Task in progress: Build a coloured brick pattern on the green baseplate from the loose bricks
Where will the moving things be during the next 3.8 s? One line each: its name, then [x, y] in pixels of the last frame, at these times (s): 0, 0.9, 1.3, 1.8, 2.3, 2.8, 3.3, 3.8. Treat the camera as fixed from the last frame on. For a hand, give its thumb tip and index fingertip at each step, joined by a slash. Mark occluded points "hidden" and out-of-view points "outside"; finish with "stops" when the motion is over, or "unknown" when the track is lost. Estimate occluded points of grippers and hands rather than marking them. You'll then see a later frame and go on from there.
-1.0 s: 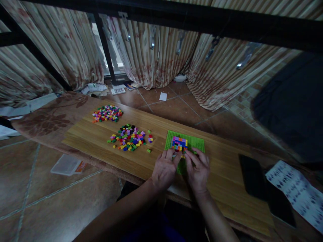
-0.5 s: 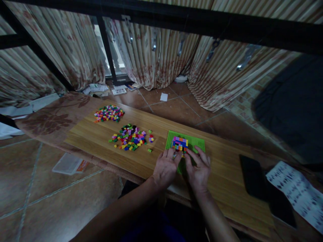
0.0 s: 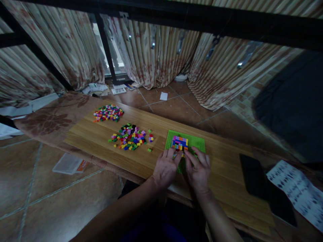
right hand: [187, 157]/[184, 152] [193, 157]/[190, 151] [192, 159]/[188, 152] [188, 160]/[184, 152] [191, 159]/[189, 149] [188, 157]/[185, 153] [187, 157]/[183, 153] [186, 149]/[184, 153]

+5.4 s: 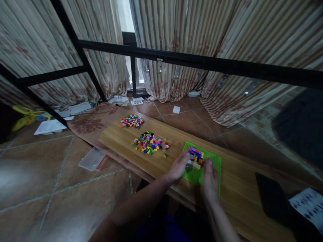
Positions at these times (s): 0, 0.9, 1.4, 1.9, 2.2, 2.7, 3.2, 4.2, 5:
left hand: [188, 154]/[190, 151] [170, 174]/[174, 174] [185, 164]/[189, 164] [190, 165]/[196, 161] [192, 169]/[197, 162] [193, 168]/[196, 162] [193, 167]/[196, 160] [179, 171]/[183, 160] [154, 166]/[158, 165]

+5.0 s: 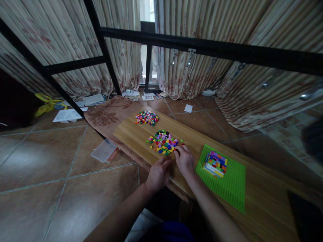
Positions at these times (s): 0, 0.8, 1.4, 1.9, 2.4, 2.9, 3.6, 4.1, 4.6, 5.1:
small red brick: hidden [206, 167] [216, 161] hidden hidden hidden hidden hidden hidden hidden
left hand: [170, 167]/[173, 166] [204, 170]/[206, 170] [214, 164]/[217, 164] [215, 165]/[217, 164] [209, 172]/[214, 166] [211, 174]/[215, 165] [206, 173]/[213, 160] [204, 178]/[206, 159] [158, 168]/[164, 163] [159, 169]/[165, 164]
right hand: [176, 151]/[175, 148] [210, 171]/[204, 169] [235, 183]/[229, 180] [221, 173]/[217, 164] [219, 173]/[216, 164] [219, 174]/[214, 164] [222, 174]/[215, 161] [223, 174]/[215, 162] [170, 158]/[169, 155] [174, 156]/[172, 154]

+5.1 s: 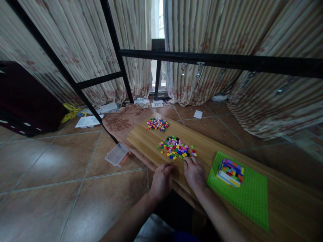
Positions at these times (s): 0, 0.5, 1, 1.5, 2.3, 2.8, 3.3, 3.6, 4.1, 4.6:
dark green brick: [184, 159] [187, 175] [205, 183] [220, 183] [227, 169] hidden hidden hidden hidden hidden
left hand: [170, 174]/[176, 169] [184, 179]/[190, 171] [202, 188]/[209, 185] [218, 187]/[224, 187] [222, 169]/[225, 170] [221, 169]/[223, 169] [223, 167]/[222, 173] [222, 167]/[222, 173] [215, 163]/[215, 172] [169, 157]/[168, 151]
right hand: [185, 162]/[183, 160] [190, 177]/[187, 172] [209, 185]/[203, 182] [223, 187]/[219, 183] [239, 174]/[231, 170] [233, 177]/[225, 170] [232, 175]/[225, 169] [232, 175]/[224, 170] [242, 182]/[234, 172] [210, 201]/[203, 195]

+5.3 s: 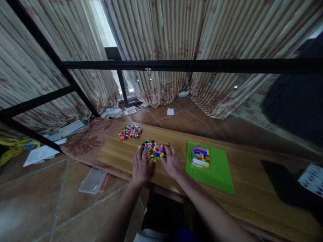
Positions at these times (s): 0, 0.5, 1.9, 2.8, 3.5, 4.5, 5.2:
pink brick: hidden hidden hidden [158, 155] [186, 193] [208, 191] [213, 187]
left hand: [152, 159]/[147, 148] [146, 156]/[149, 147] [149, 157]/[148, 150] [146, 156]/[148, 150] [185, 193]/[186, 194] [210, 193]/[205, 195] [195, 187]/[194, 189]
right hand: [163, 158]/[163, 146] [168, 156]/[164, 154] [159, 160]/[158, 159] [159, 158]/[156, 157] [185, 195]/[181, 190] [209, 193]/[204, 187] [216, 188]/[214, 187]

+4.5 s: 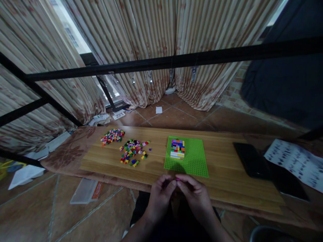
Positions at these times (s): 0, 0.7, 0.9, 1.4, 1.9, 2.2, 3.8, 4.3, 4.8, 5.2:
pink brick: [179, 180] [185, 176] [191, 169] [187, 158] [185, 158] [177, 164] [147, 159] stops
blue brick: hidden [169, 182] [164, 180] [166, 174] [168, 168] [161, 169] hidden [172, 181] [181, 167] [186, 157]
left hand: [178, 182]/[176, 184] [168, 179]/[169, 181] [166, 173]/[167, 177] [179, 164]/[180, 164] [160, 157]/[170, 157] [160, 166]/[164, 160] [160, 172]/[165, 173] [174, 170]/[178, 166] [180, 168]/[184, 165] [177, 166]/[177, 164]
right hand: [178, 182]/[176, 177] [186, 177]/[187, 175] [189, 169]/[191, 169] [188, 160]/[190, 159] [187, 159]/[188, 158] [179, 167]/[180, 163] unknown

